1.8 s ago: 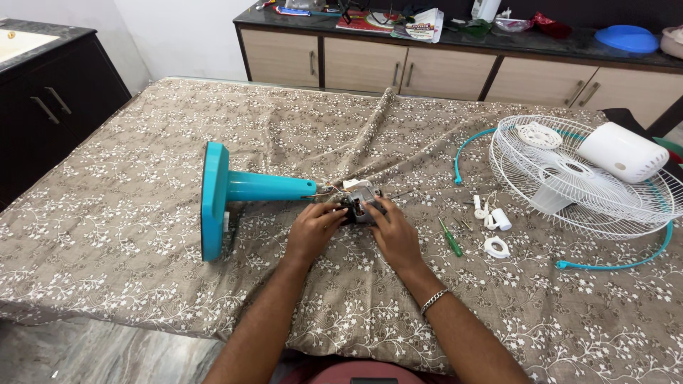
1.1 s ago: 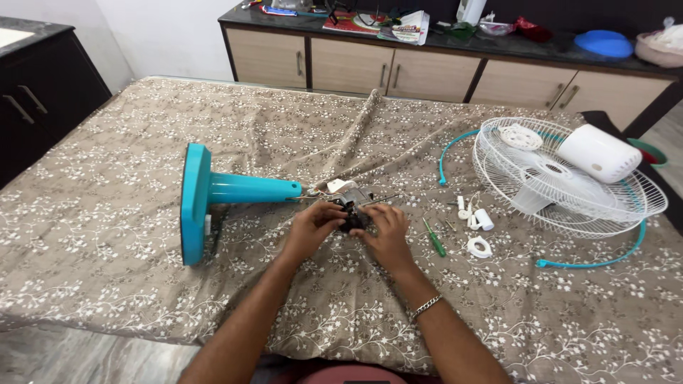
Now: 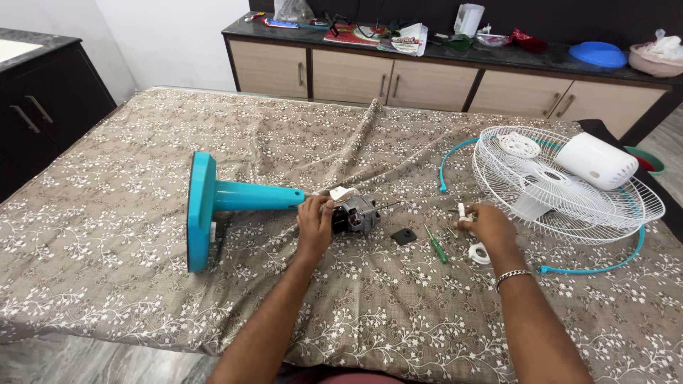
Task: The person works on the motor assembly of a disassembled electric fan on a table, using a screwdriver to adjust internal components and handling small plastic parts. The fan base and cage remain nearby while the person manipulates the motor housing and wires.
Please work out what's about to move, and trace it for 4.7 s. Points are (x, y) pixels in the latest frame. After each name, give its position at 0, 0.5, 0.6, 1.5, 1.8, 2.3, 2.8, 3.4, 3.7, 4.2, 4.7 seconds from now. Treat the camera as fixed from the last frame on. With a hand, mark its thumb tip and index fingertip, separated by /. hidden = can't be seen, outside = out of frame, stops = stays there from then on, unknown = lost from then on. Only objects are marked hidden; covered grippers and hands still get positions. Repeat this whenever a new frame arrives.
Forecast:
white plastic gear shaft: (461, 209) (464, 214) (465, 215) (470, 225) (430, 210) (361, 215) (359, 222) (362, 216) (357, 220) stops
small white plastic gear: (464, 220) (464, 220) (464, 220) (460, 235) (405, 208) (364, 210) (326, 211) (331, 216) (337, 220) stops
left hand: (330, 203)/(329, 202) (325, 199)/(324, 203) (325, 199)/(324, 202) (318, 198)/(319, 203) (331, 208)/(326, 202) (351, 231)/(351, 210) (329, 217)/(333, 204) (335, 225)/(334, 208) (342, 232)/(343, 216) stops
right hand: (456, 226)/(467, 214) (460, 218)/(466, 212) (458, 219)/(465, 214) (458, 243)/(468, 233) (410, 215)/(414, 213) (341, 226)/(355, 227) (358, 232)/(352, 209) (374, 221)/(368, 215) (367, 224)/(362, 221) (363, 226)/(360, 221) (361, 231)/(359, 223)

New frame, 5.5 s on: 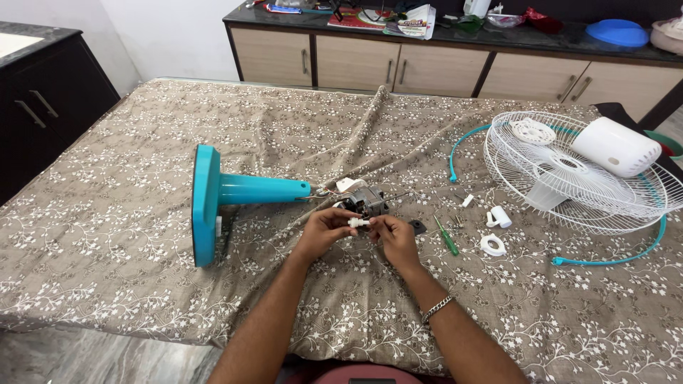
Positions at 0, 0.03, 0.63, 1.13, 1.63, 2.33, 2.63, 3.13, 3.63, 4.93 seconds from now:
white plastic gear shaft: (363, 223) (363, 223) (373, 214) (362, 216) (363, 224) (345, 223) (361, 229) (343, 208) (350, 216) (369, 220)
small white plastic gear: (354, 222) (354, 222) (345, 211) (343, 210) (351, 219) (355, 223) (362, 228) (347, 212) (344, 210) (350, 221)
left hand: (353, 230)/(356, 216) (353, 229)/(356, 216) (344, 215)/(348, 205) (342, 215)/(346, 203) (351, 227)/(356, 212) (354, 233)/(356, 216) (361, 236)/(363, 222) (340, 208)/(344, 207) (340, 212)/(344, 203) (357, 228)/(352, 213)
right hand: (373, 220)/(368, 226) (373, 220)/(369, 226) (377, 214)/(371, 209) (369, 223)/(363, 203) (361, 227)/(366, 223) (365, 225)/(364, 222) (360, 231)/(355, 223) (357, 234)/(363, 226) (359, 228)/(363, 227) (365, 225)/(363, 218)

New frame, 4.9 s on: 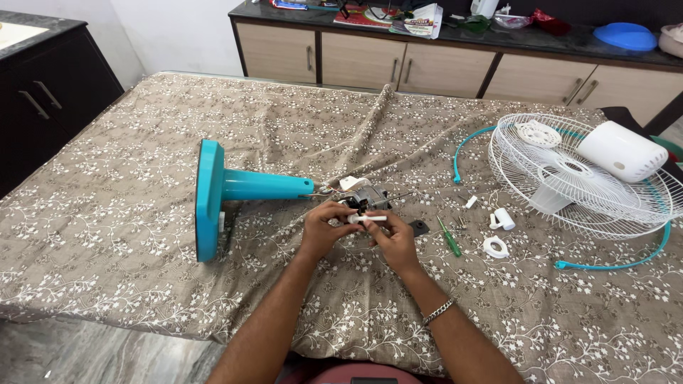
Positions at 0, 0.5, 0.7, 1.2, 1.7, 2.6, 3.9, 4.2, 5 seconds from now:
white plastic gear shaft: (372, 219) (371, 220) (374, 218) (373, 208) (355, 211) (352, 212) (368, 216) (363, 210) (361, 226)
small white plastic gear: (353, 219) (353, 221) (356, 222) (343, 206) (343, 201) (359, 212) (364, 217) (367, 211) (356, 221)
left hand: (360, 226)/(355, 211) (362, 232)/(354, 212) (363, 233)/(358, 215) (338, 203)/(339, 203) (336, 202)/(334, 202) (353, 218)/(349, 196) (357, 224)/(361, 213) (355, 222)/(348, 197) (343, 207)/(343, 200)
right hand: (368, 224)/(366, 216) (369, 223)/(366, 219) (369, 222)/(365, 217) (375, 216)/(379, 211) (369, 222)/(366, 215) (373, 220)/(369, 212) (371, 222)/(367, 215) (374, 218)/(373, 210) (359, 234)/(363, 227)

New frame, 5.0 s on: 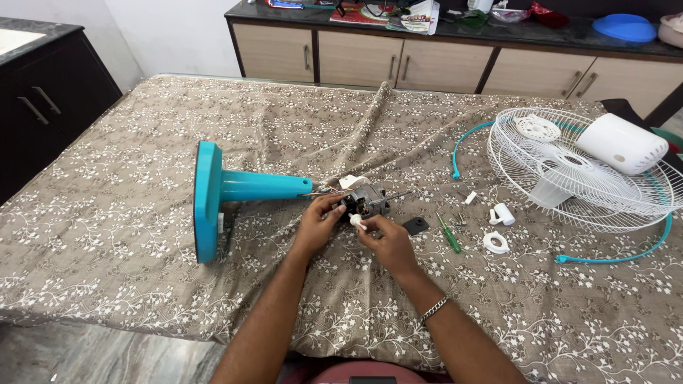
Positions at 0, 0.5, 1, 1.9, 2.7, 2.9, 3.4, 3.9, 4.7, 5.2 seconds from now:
black gearbox cover plate: (415, 225) (415, 225) (415, 225) (415, 225) (412, 228) (416, 224) (404, 211) (353, 213) stops
white plastic gear shaft: (361, 225) (361, 222) (360, 224) (354, 213) (348, 211) stops
left hand: (342, 207)/(342, 200) (337, 204)/(344, 205) (337, 204)/(343, 204) (345, 226)/(349, 201) (353, 216)/(348, 196) (359, 230)/(350, 200) (358, 236)/(346, 193) (354, 225)/(350, 210) (344, 221)/(343, 206) (344, 221)/(346, 201)
right hand: (359, 233)/(362, 226) (361, 229)/(363, 227) (360, 231)/(362, 230) (358, 223)/(360, 221) (398, 218)/(407, 211) (411, 232)/(426, 217) (403, 218)/(404, 215) (360, 215)/(358, 212) (361, 209)/(361, 203) (356, 226)/(357, 210)

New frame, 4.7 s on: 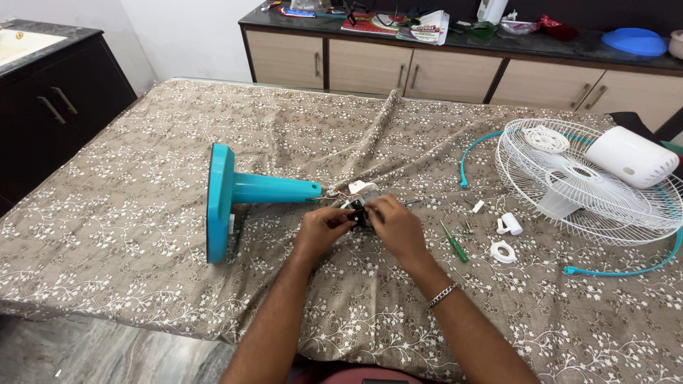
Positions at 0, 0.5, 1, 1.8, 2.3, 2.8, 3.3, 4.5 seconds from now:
small metal screw: hidden hidden hidden hidden (455, 224) (454, 219) (404, 211) hidden
right hand: (369, 214)/(369, 208) (364, 231)/(365, 214) (366, 234)/(365, 214) (390, 210)/(407, 208) (456, 226)/(459, 224) (452, 218)/(458, 217) (406, 215)/(406, 215) (361, 223)/(363, 218)

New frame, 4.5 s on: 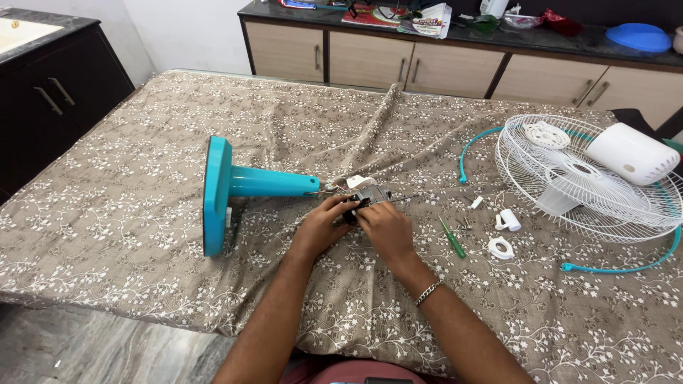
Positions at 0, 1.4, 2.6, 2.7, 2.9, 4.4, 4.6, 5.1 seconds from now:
grey metal fan motor: (370, 198) (365, 201) (365, 201) (365, 201) (367, 205) (363, 201) (359, 204) (358, 210)
green-handled screwdriver: (455, 241) (455, 241) (455, 241) (455, 241) (455, 241) (382, 210) (363, 207) (357, 202)
right hand: (359, 218)/(361, 214) (367, 211)/(364, 207) (365, 214)/(370, 208) (366, 215)/(374, 211) (383, 212)/(393, 213) (373, 212)/(373, 206) (359, 217)/(360, 201) (365, 214)/(356, 199)

